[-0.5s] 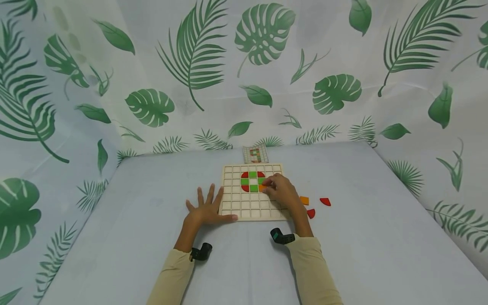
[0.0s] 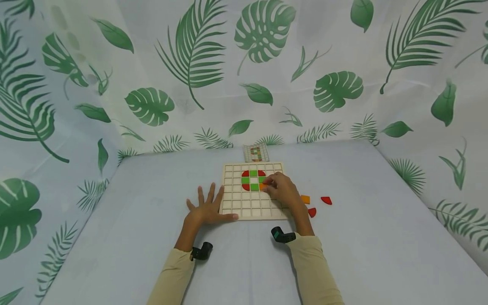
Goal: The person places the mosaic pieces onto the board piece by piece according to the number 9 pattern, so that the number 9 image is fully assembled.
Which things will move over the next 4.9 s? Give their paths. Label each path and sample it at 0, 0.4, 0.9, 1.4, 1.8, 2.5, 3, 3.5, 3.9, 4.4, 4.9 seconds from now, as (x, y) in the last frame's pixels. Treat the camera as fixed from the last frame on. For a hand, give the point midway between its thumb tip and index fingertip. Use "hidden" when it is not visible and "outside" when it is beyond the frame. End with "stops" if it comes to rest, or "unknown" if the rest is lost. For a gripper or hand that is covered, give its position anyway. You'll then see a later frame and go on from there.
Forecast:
right hand: (271, 186) (271, 186) (271, 186) (273, 185) (276, 182) (288, 180) (299, 182) (304, 185) (304, 190) (302, 194) (302, 194)

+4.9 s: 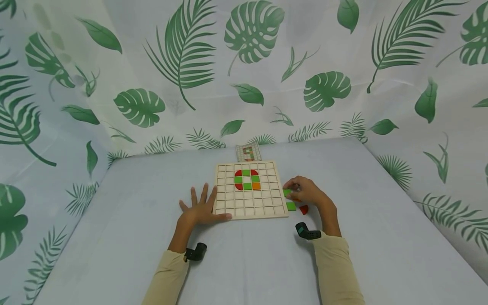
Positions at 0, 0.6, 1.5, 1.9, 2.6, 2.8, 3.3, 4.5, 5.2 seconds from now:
green square tile: (287, 192) (287, 190) (284, 185) (278, 185) (271, 186) (270, 188) (265, 189) (257, 192) (257, 193)
right hand: (294, 192) (294, 189) (290, 185) (285, 185) (279, 187) (277, 188) (272, 189) (265, 192) (265, 193)

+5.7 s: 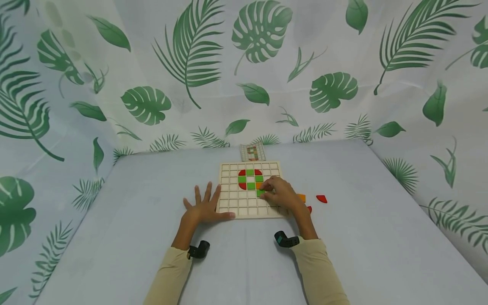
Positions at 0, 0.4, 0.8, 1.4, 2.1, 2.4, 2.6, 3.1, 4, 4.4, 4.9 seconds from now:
green square tile: (295, 208) (295, 208) (295, 208) (295, 208) (295, 208) (295, 208) (295, 208) (294, 204) (294, 201) (294, 199) (294, 195)
right hand: (268, 193) (268, 192) (268, 192) (273, 190) (288, 193) (293, 197) (296, 200) (298, 204) (300, 201) (300, 200) (300, 196)

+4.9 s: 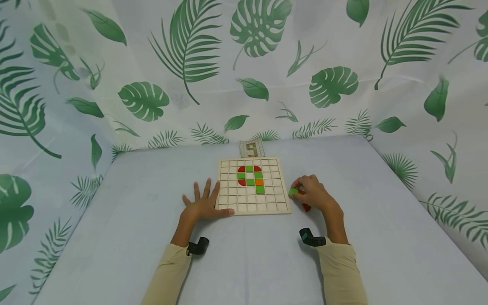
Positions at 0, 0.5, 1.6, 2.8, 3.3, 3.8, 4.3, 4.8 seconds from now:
green square tile: (294, 191) (288, 190) (271, 194) (261, 198) stops
right hand: (299, 192) (294, 190) (276, 196) (267, 200) stops

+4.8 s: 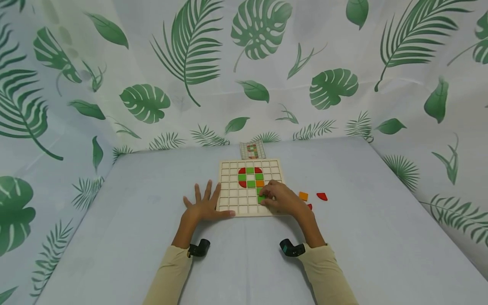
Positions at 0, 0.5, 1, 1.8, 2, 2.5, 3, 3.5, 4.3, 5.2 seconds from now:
right hand: (268, 200) (269, 199) (276, 195) (299, 187) (306, 186) (317, 188) (325, 196) (327, 195) (325, 194) (321, 192)

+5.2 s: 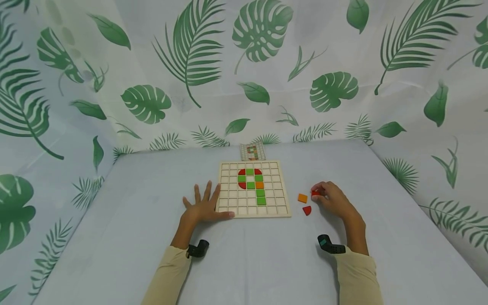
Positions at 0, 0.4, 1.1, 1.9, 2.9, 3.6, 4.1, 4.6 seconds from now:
red quarter-circle tile: (316, 192) (309, 192) (296, 192) (278, 196) (265, 205) (262, 208) stops
right hand: (320, 194) (314, 194) (301, 192) (284, 197) (269, 207) (266, 210) stops

